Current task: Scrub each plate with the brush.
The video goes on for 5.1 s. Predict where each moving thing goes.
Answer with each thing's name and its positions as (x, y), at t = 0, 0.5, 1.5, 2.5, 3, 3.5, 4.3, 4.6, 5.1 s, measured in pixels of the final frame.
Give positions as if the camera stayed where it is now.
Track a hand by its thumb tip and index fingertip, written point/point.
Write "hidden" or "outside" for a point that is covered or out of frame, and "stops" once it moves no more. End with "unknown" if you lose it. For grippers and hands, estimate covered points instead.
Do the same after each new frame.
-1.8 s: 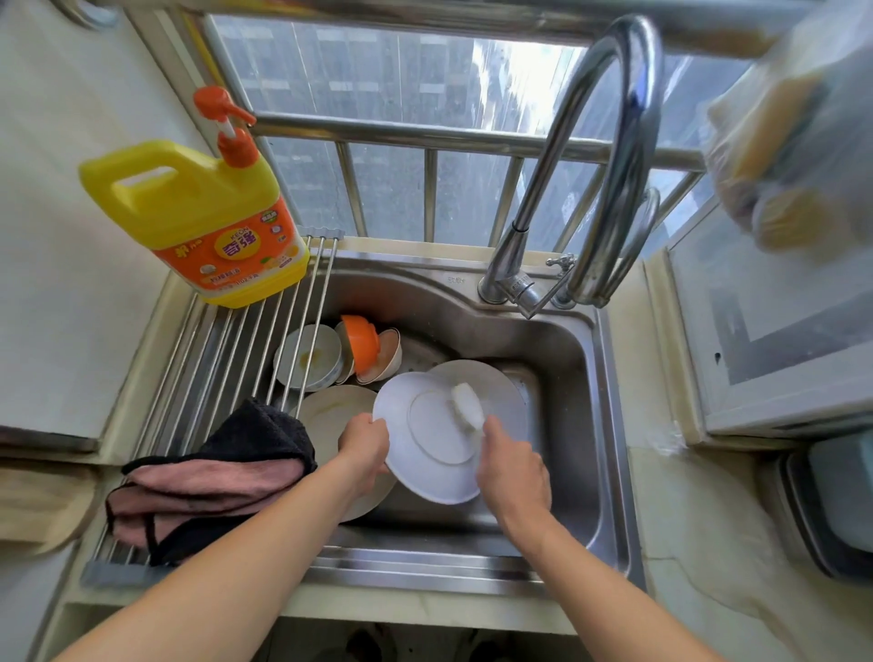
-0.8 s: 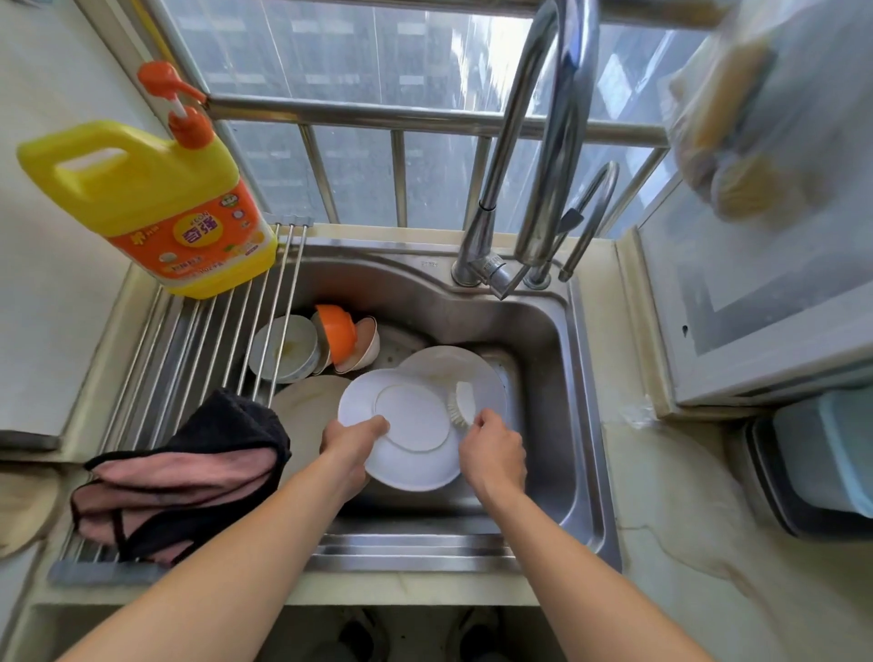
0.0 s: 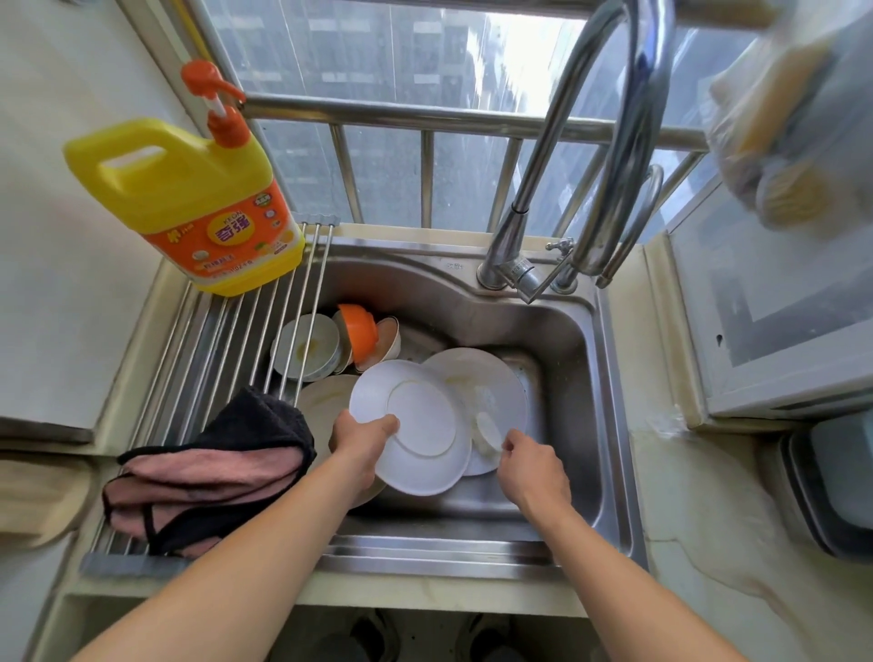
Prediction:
white plate: (412, 426) (409, 423) (346, 436) stops
white plate: (473, 407) (473, 407) (468, 405) (448, 398) (445, 402) (439, 397) (450, 410) (444, 414) (442, 406)
white dish brush: (498, 441) (504, 439) (502, 413) (459, 387) (460, 387) (448, 405) (482, 397) (430, 422) (497, 410)
left hand: (396, 421)/(370, 411) (412, 427)/(420, 422) (460, 445)/(445, 456) (416, 406)/(414, 377) (410, 410)/(411, 377) (409, 405)/(405, 371) (420, 425)/(419, 382) (405, 438)/(409, 390) (409, 433)/(409, 386)
right hand: (513, 445)/(505, 451) (520, 449)/(514, 454) (520, 430)/(511, 424) (471, 399)/(466, 405) (468, 399)/(463, 406) (466, 421)/(461, 427) (488, 409)/(477, 415) (451, 430)/(445, 436) (508, 429)/(499, 425)

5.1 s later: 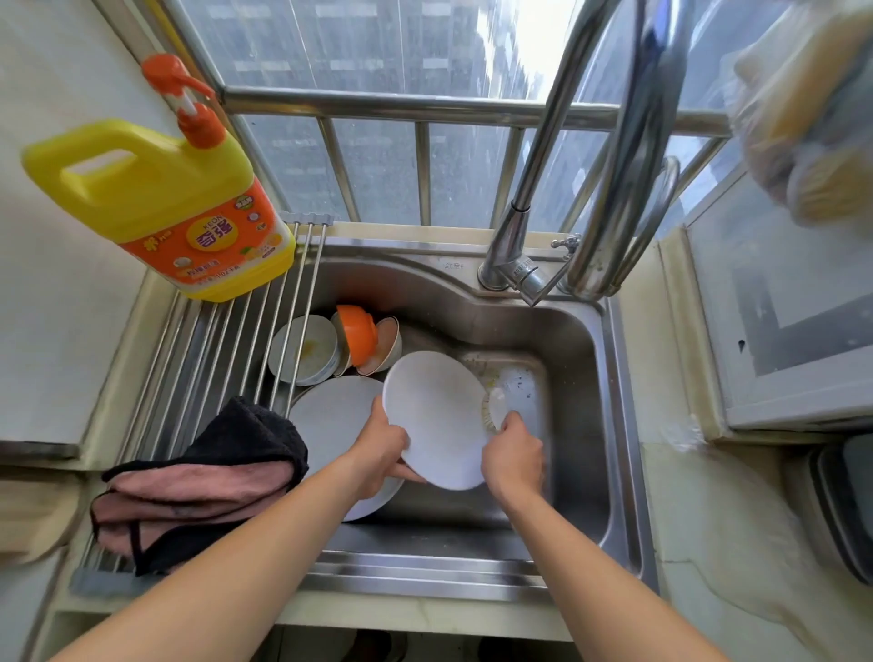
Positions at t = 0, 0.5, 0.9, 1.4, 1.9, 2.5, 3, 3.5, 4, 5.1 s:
white plate: (438, 419) (434, 405) (435, 410) (444, 428) (447, 422) (467, 411) (429, 429) (421, 437) (417, 446) (403, 378)
white dish brush: (501, 416) (437, 433) (487, 406) (433, 436) (491, 402) (513, 365) (481, 400) (421, 393) (471, 398) (488, 432)
left hand: (407, 443)/(407, 392) (401, 429)/(395, 386) (403, 439)/(398, 394) (419, 455)/(403, 402) (408, 462)/(417, 377) (432, 423)/(435, 420) (421, 420)/(406, 395) (411, 432)/(392, 399) (407, 432)/(389, 402) (356, 377)/(360, 366)
right hand: (512, 437)/(502, 432) (458, 444)/(453, 450) (499, 414)/(490, 423) (457, 443)/(451, 447) (510, 413)/(503, 419) (526, 387)/(520, 379) (499, 412)/(491, 414) (446, 410)/(440, 412) (489, 410)/(483, 416) (502, 448)/(497, 448)

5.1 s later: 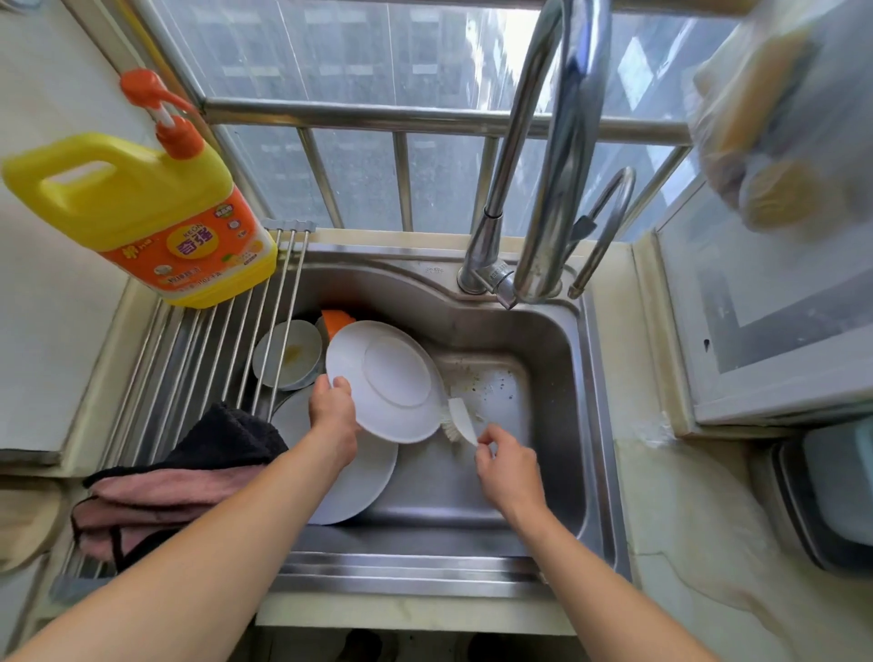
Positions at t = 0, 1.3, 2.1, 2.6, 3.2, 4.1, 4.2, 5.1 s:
white plate: (386, 381) (411, 440) (410, 419) (397, 418) (413, 425) (466, 485) (461, 475) (412, 450)
white dish brush: (469, 433) (416, 407) (414, 438) (468, 436) (464, 400) (497, 440) (495, 449) (276, 327)
left hand: (339, 381)/(344, 369) (359, 422)/(376, 417) (357, 417)/(368, 408) (346, 412)/(360, 410) (375, 411)/(374, 409) (418, 510)/(436, 502) (413, 504)/(434, 497) (249, 460)/(244, 400)
right hand: (483, 448)/(478, 448) (436, 421)/(428, 423) (442, 446)/(439, 450) (491, 444)/(494, 454) (483, 410)/(477, 425) (518, 445)/(520, 446) (518, 454)/(522, 449) (286, 349)/(270, 337)

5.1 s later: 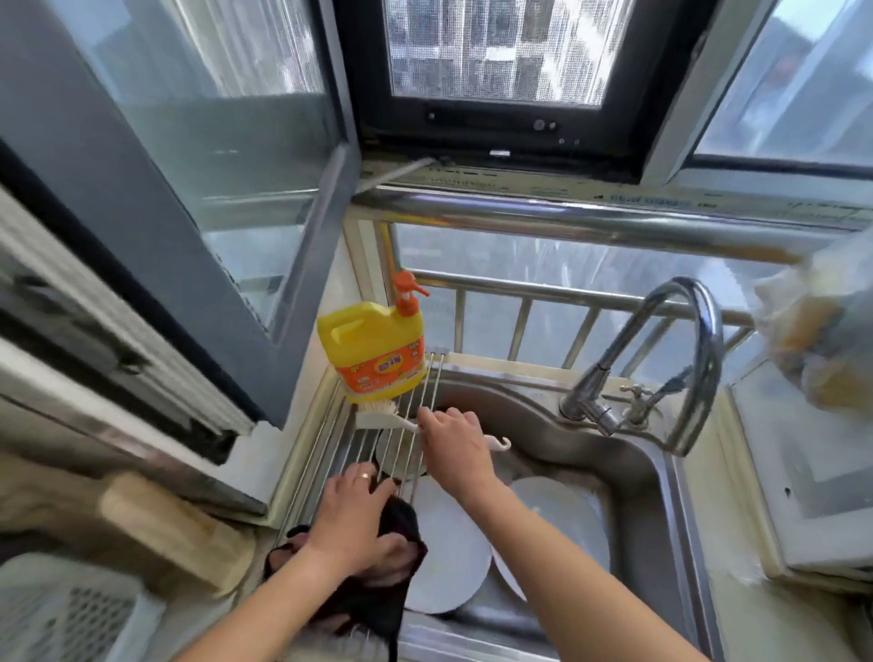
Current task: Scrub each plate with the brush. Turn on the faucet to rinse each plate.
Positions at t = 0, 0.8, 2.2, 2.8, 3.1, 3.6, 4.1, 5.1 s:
white plate: (552, 536) (552, 536) (557, 536) (556, 524) (547, 549) (548, 561) (580, 523) (572, 516)
white dish brush: (413, 426) (412, 452) (423, 441) stops
left hand: (403, 534)/(397, 484) (377, 548)/(383, 483) (501, 566)/(503, 556) (528, 560)/(522, 552) (514, 578)/(515, 570) (497, 545)/(495, 529) (530, 554)/(493, 518) (589, 541)/(573, 504)
right hand: (435, 447)/(428, 437) (484, 446)/(486, 445) (573, 508)/(576, 522) (561, 535)/(555, 537) (565, 564)/(556, 567) (614, 558)/(625, 536) (642, 538)/(656, 529) (636, 532)/(643, 522)

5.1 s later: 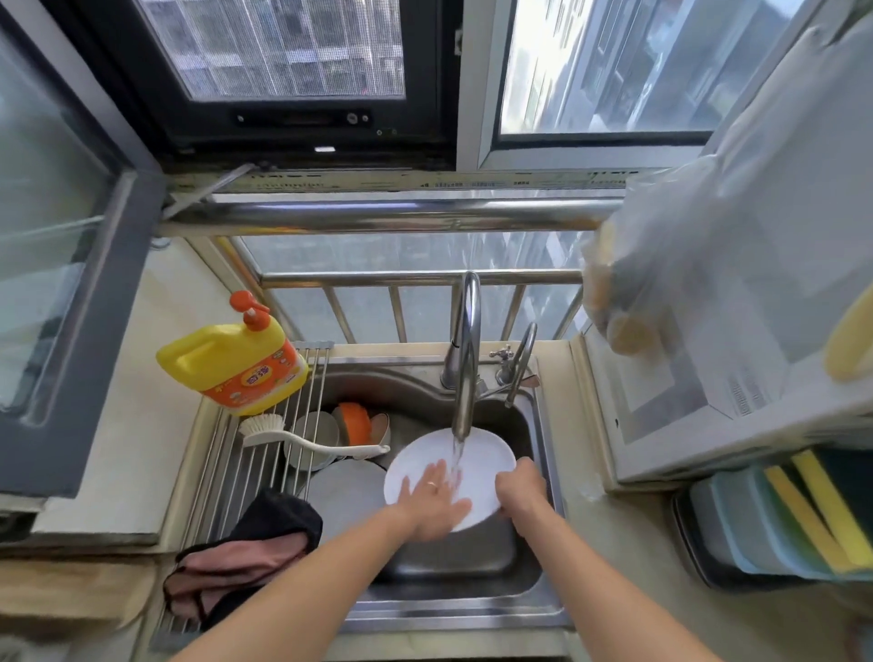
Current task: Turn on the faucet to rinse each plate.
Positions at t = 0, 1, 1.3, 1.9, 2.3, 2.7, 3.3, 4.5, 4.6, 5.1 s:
white plate: (450, 479) (432, 479) (444, 486) (438, 471) (442, 512) (456, 510) (475, 520) (460, 514) (457, 516) (449, 535)
left hand: (464, 498)/(456, 466) (455, 499)/(464, 471) (422, 502)/(424, 476) (434, 482)/(440, 493) (410, 478)/(425, 476) (421, 500)/(432, 489) (442, 510)/(450, 495) (419, 508)/(410, 495) (447, 514)/(451, 496) (469, 489)/(475, 466)
right hand: (505, 480)/(516, 468) (487, 494)/(493, 482) (498, 497)/(504, 487) (457, 456)/(455, 464) (422, 467)/(418, 441) (428, 489)/(418, 469) (451, 481)/(445, 458) (487, 523)/(485, 504) (481, 524)/(485, 511) (476, 512)/(470, 514)

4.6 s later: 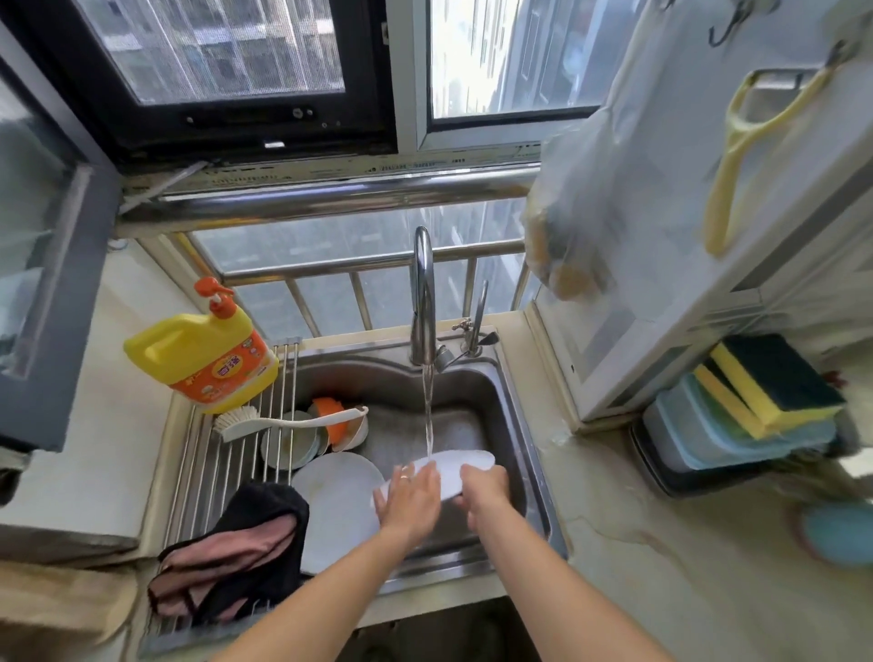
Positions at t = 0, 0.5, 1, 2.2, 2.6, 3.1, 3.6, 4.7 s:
white plate: (439, 475) (433, 494) (436, 482) (443, 478) (438, 471) (423, 474) (433, 470) (420, 474)
left hand: (430, 473)/(432, 459) (448, 451)/(451, 432) (445, 440)/(433, 419) (402, 490)/(398, 470) (386, 470)/(393, 466) (385, 480)/(379, 465) (404, 486)/(381, 486) (381, 492)/(358, 484)
right hand: (462, 477)/(465, 467) (456, 468)/(452, 473) (451, 447)/(453, 461) (444, 486)/(439, 468) (395, 488)/(380, 463) (477, 447)/(482, 425) (481, 441)/(481, 443) (471, 460)/(469, 458)

